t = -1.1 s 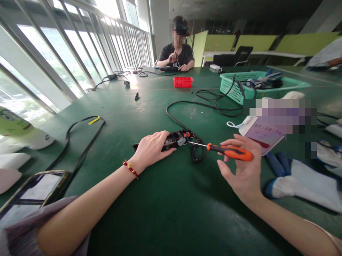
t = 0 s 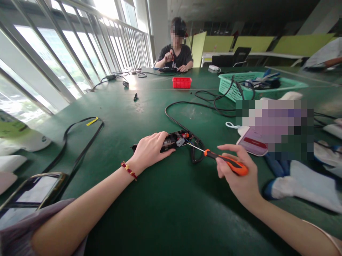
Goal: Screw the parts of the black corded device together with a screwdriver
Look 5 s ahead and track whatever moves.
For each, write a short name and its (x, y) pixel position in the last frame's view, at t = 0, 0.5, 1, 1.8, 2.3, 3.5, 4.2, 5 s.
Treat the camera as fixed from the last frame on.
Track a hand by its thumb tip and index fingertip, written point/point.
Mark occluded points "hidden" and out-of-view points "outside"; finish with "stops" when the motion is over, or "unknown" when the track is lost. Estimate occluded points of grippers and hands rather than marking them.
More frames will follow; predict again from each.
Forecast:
orange and black screwdriver: (221, 159) (202, 178) (201, 178) (202, 176) (213, 157) (210, 157) (202, 166) (202, 167)
black corded device: (168, 142) (163, 142) (84, 130) (82, 120) (169, 145) (168, 141) (162, 142) (162, 142)
left hand: (174, 150)/(167, 139) (165, 149)/(163, 142) (94, 133)/(81, 134) (90, 122)/(80, 114) (173, 151)/(174, 141) (123, 144)/(124, 147) (163, 159)/(166, 159) (166, 149)/(169, 148)
right hand: (216, 160)/(219, 150) (199, 186)/(189, 178) (200, 186)/(189, 179) (200, 184)/(191, 177) (206, 165)/(203, 152) (205, 167)/(200, 155) (201, 180)/(192, 164) (200, 182)/(191, 165)

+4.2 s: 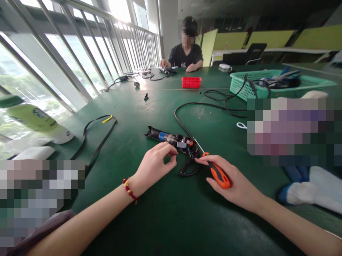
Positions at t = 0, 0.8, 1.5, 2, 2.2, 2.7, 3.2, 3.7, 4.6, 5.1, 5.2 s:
orange and black screwdriver: (212, 165) (212, 166) (212, 166) (218, 161) (219, 160) (224, 161) (226, 162) (230, 166) (223, 166) stops
left hand: (173, 156)/(176, 156) (176, 146)/(179, 146) (183, 152)/(187, 149) (182, 150)/(187, 146) (183, 150)/(189, 146) (186, 150)/(188, 148) (186, 149)/(188, 147) (184, 150)/(184, 151) (175, 145)/(173, 138) stops
right hand: (210, 178)/(202, 162) (209, 180)/(200, 163) (210, 180)/(200, 163) (211, 173)/(207, 154) (212, 172)/(209, 153) (218, 169)/(217, 154) (221, 168)/(225, 159) (228, 170)/(229, 165) (223, 174)/(219, 165) (224, 172)/(218, 164) (230, 173)/(219, 165)

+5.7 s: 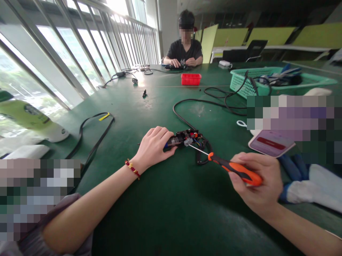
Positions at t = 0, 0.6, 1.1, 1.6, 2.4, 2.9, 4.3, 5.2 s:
right hand: (229, 172)/(236, 163) (229, 173)/(237, 159) (226, 173)/(234, 159) (230, 169)/(233, 159) (226, 171)/(234, 158) (227, 168)/(236, 153) (228, 170)/(237, 158) (228, 174)/(237, 162)

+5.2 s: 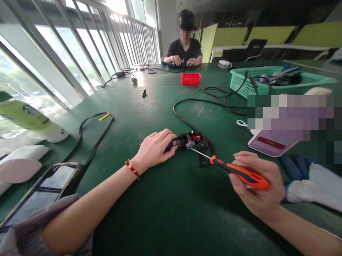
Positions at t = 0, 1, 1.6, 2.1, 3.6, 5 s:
orange and black screwdriver: (230, 168) (229, 166) (229, 169) (229, 167) (227, 163) (230, 158)
right hand: (228, 173)/(238, 162) (231, 173)/(232, 165) (230, 175)/(237, 164) (230, 175)/(237, 164) (232, 173)/(240, 161) (235, 159)/(227, 159)

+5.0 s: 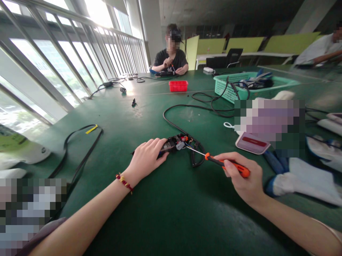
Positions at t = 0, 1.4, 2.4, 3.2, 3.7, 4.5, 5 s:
orange and black screwdriver: (220, 161) (219, 158) (214, 171) (199, 178) stops
black corded device: (166, 146) (166, 146) (165, 146) (94, 134) (94, 131) (165, 139) (166, 140)
left hand: (166, 152)/(166, 142) (166, 153)/(166, 142) (166, 152)/(165, 143) (102, 139)/(91, 135) (101, 132)/(94, 130) (158, 135)/(158, 128) (130, 139)/(133, 140)
right hand: (224, 161)/(217, 162) (227, 166)/(230, 154) (212, 181)/(205, 171) (203, 188)/(191, 183) stops

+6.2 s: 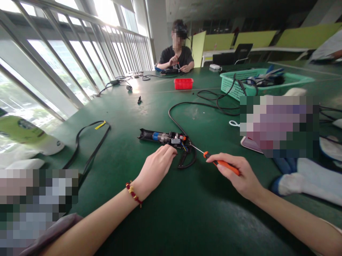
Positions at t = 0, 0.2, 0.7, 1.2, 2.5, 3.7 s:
orange and black screwdriver: (216, 161) (215, 164) (212, 166) (211, 165) (210, 166) (202, 173)
left hand: (175, 156)/(176, 156) (168, 148)/(169, 146) (168, 142)/(170, 141) (169, 144)/(172, 141) (167, 144)/(171, 141) (169, 164)/(171, 162)
right hand: (217, 165)/(208, 164) (218, 170)/(209, 171) (214, 172)/(205, 170) (212, 173)/(204, 169) (211, 175)/(203, 170) (203, 187)/(195, 176)

